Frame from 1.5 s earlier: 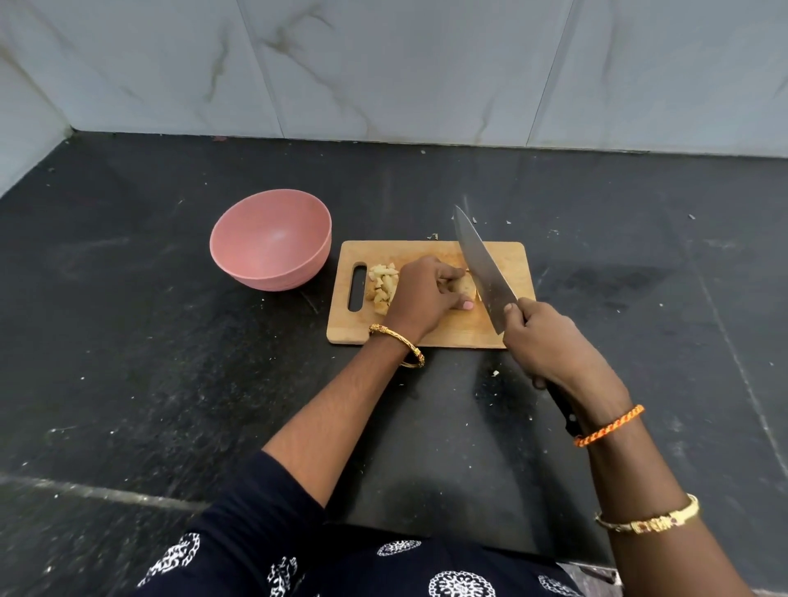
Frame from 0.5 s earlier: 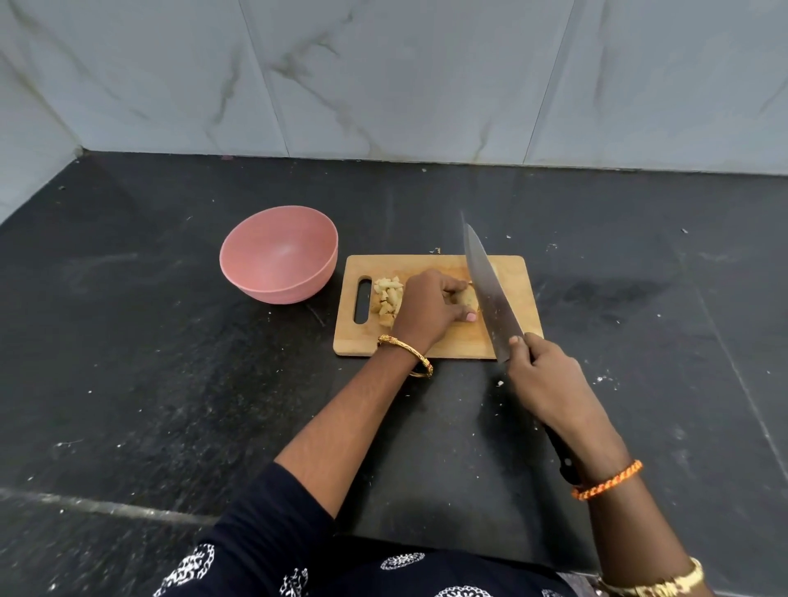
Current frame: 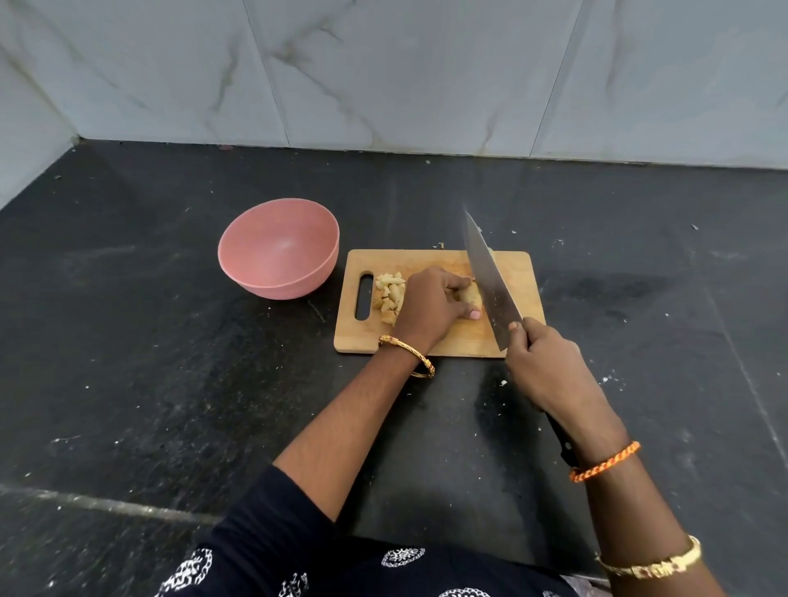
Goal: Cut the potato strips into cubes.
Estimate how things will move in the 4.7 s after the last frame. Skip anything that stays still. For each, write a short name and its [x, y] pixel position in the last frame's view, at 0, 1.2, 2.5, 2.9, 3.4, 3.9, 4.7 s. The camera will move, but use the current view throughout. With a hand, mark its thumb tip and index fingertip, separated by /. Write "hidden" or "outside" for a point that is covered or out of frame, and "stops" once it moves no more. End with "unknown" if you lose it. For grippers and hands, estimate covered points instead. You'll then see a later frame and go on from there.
large kitchen knife: [505, 316] [507, 327] [501, 348] [500, 329] [494, 322] [478, 293] [506, 354]
right hand: [511, 320]/[501, 348] [514, 333]/[507, 363] [506, 364]/[507, 384] [505, 339]/[502, 362] [498, 330]/[495, 351] [481, 305]/[487, 318] [516, 364]/[509, 392]

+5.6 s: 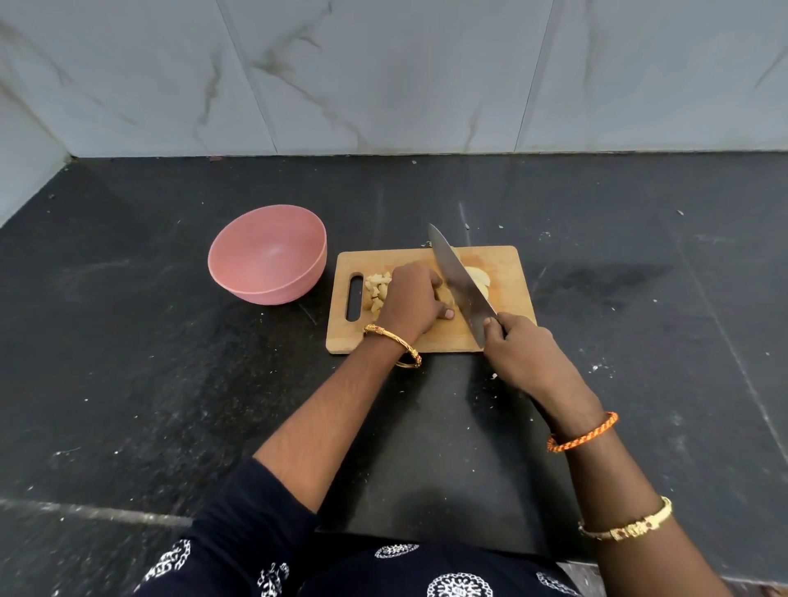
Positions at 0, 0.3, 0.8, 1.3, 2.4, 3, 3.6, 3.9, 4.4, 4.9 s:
large kitchen knife: [479, 313] [477, 315] [494, 327] [474, 312] [474, 324] [504, 348] [480, 329] [483, 357] [486, 338] [478, 324]
left hand: [456, 309]/[437, 279] [457, 306]/[439, 279] [454, 312]/[436, 282] [454, 310]/[439, 287] [445, 306]/[437, 283] [444, 304]/[434, 282] [445, 304]/[434, 282] [443, 301]/[433, 281] [445, 307]/[431, 282] [446, 308]/[432, 283]
right hand: [487, 314]/[481, 336] [480, 319]/[477, 340] [506, 331]/[507, 369] [480, 314]/[477, 335] [477, 330]/[475, 354] [512, 354]/[516, 393] [482, 335]/[482, 359] [486, 366]/[489, 395] [495, 343]/[494, 372] [482, 329]/[480, 355]

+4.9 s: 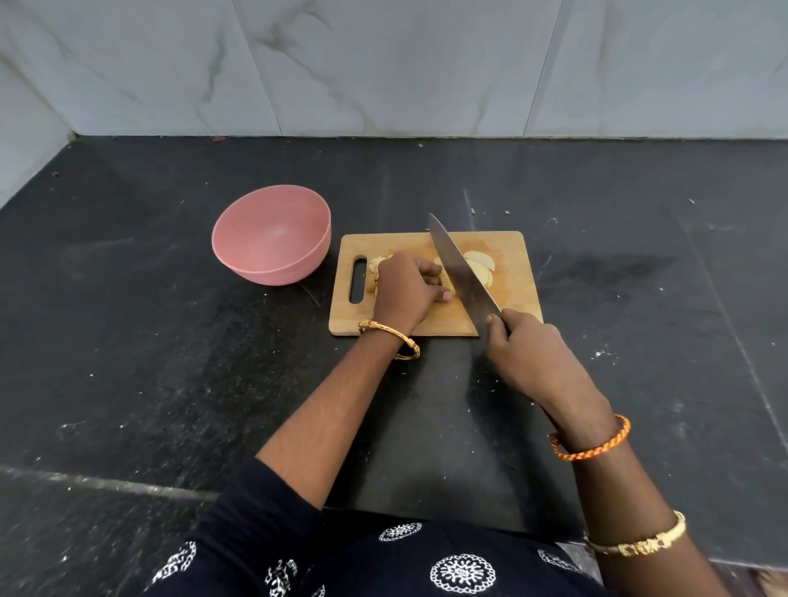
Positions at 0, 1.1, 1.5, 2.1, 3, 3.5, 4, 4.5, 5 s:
large kitchen knife: [481, 308] [489, 337] [509, 317] stops
left hand: [450, 292]/[436, 267] [443, 289]/[434, 263] [451, 281]/[449, 248] [446, 269]/[439, 279] [425, 279]/[448, 255] [446, 279]/[433, 265] [450, 284]/[459, 270] [435, 289]/[452, 271] [437, 290]/[435, 281]
right hand: [486, 313]/[482, 339] [492, 342]/[494, 370] [517, 321]/[514, 353] [518, 324]/[521, 362] [521, 323]/[518, 360] [515, 320]/[513, 358] [518, 319]/[513, 354] [517, 321]/[517, 359] [515, 324]/[516, 363]

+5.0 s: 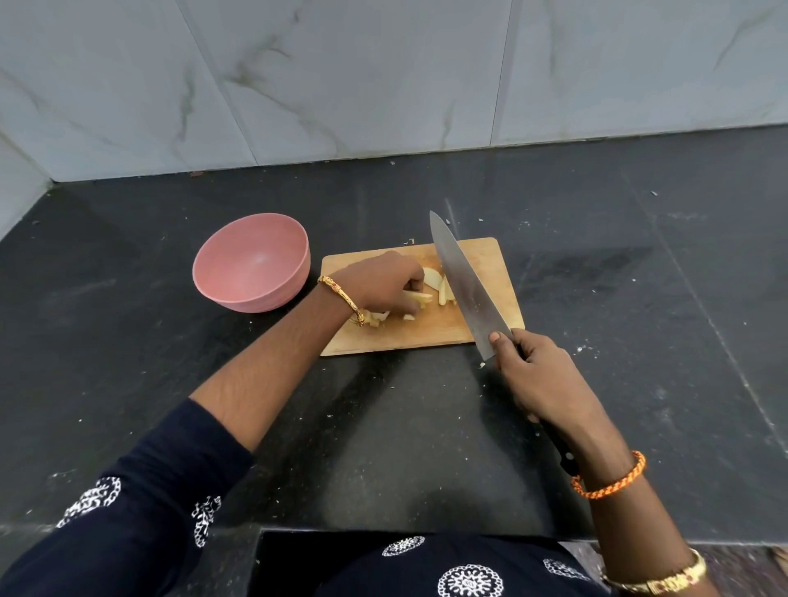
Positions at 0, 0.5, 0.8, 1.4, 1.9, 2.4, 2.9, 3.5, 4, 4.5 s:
large kitchen knife: [485, 321] [482, 323] [484, 323] [480, 324] [456, 316] [450, 312] [448, 317] [449, 317] [440, 310] [464, 345]
left hand: [418, 302]/[416, 293] [411, 283]/[410, 288] [417, 277]/[421, 276] [420, 285]/[419, 284] [419, 285]/[417, 277] [415, 287]/[414, 281] [413, 284]/[415, 277] [409, 285]/[411, 279] [407, 286]/[412, 283] [402, 285]/[406, 264]
right hand: [494, 328]/[499, 366] [489, 328]/[487, 359] [492, 330]/[492, 359] [487, 332]/[489, 362] [458, 324]/[458, 345] [452, 319]/[451, 337] [449, 329]/[449, 345] [450, 327]/[451, 348] [442, 319]/[443, 336] [470, 353]/[471, 377]

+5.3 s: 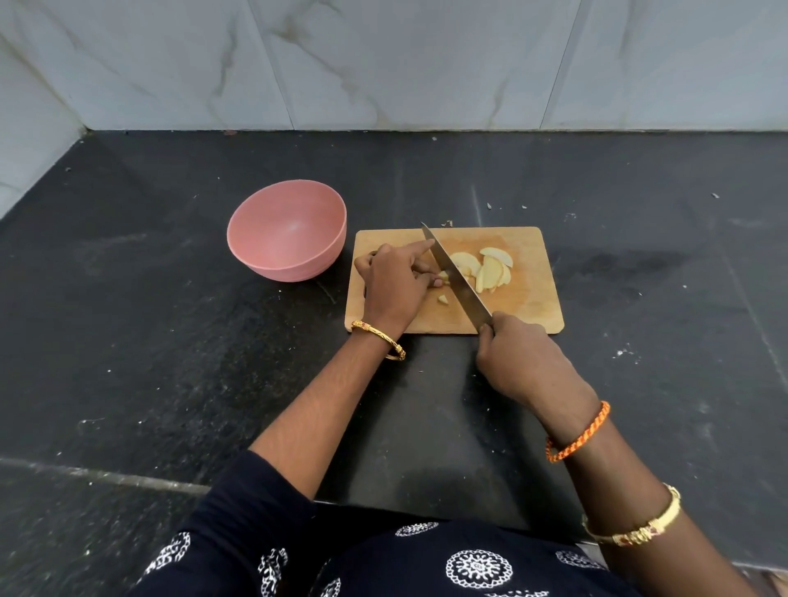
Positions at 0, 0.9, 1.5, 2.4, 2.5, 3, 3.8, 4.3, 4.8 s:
large kitchen knife: [478, 314] [475, 306] [494, 327] [574, 288] stops
potato piece cut into strips: [443, 278] [440, 279] [447, 280] [462, 272] stops
bunch of potato slices: [494, 270] [494, 270] [494, 270] [507, 267] [506, 271] [513, 270] [511, 279] [508, 271] [503, 274]
left hand: [436, 263]/[431, 229] [432, 261]/[428, 227] [439, 268]/[442, 234] [504, 261]/[513, 253] [497, 274]/[505, 265] [506, 281]/[522, 262] [500, 278]/[518, 271] [484, 269]/[498, 269] [481, 281]/[496, 285]
right hand: [480, 326]/[479, 340] [474, 312]/[473, 332] [498, 339]/[496, 362] [572, 303]/[568, 340] [570, 300]/[565, 337] [566, 301]/[561, 336] [559, 300]/[550, 333] stops

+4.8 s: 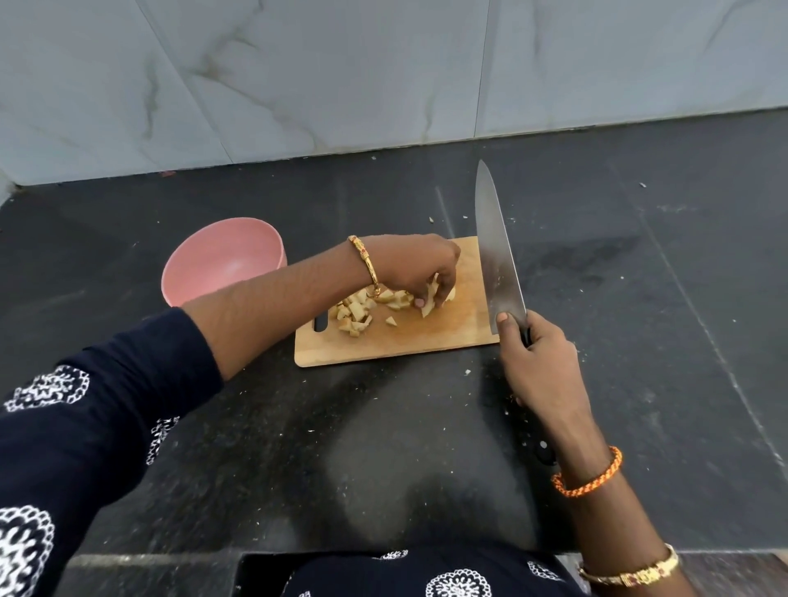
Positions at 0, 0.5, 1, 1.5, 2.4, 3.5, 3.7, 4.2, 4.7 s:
large kitchen knife: [506, 295] [507, 297] [502, 309] [491, 320] [487, 322] [475, 326] [491, 358] [473, 317] [467, 323]
bunch of potato slices: [436, 294] [453, 288] [449, 296] [445, 293] [455, 293] [450, 295] stops
left hand: [427, 299]/[442, 300] [448, 299]/[471, 284] [450, 287]/[457, 272] [440, 294]/[439, 280] [444, 294]/[446, 285] stops
right hand: [502, 309]/[500, 341] [505, 309]/[504, 342] [501, 320]/[501, 353] [497, 333]/[489, 353] [492, 335]/[486, 355] [475, 341]/[480, 361] [495, 371]/[497, 401] [475, 329]/[474, 355] [467, 330]/[470, 352]

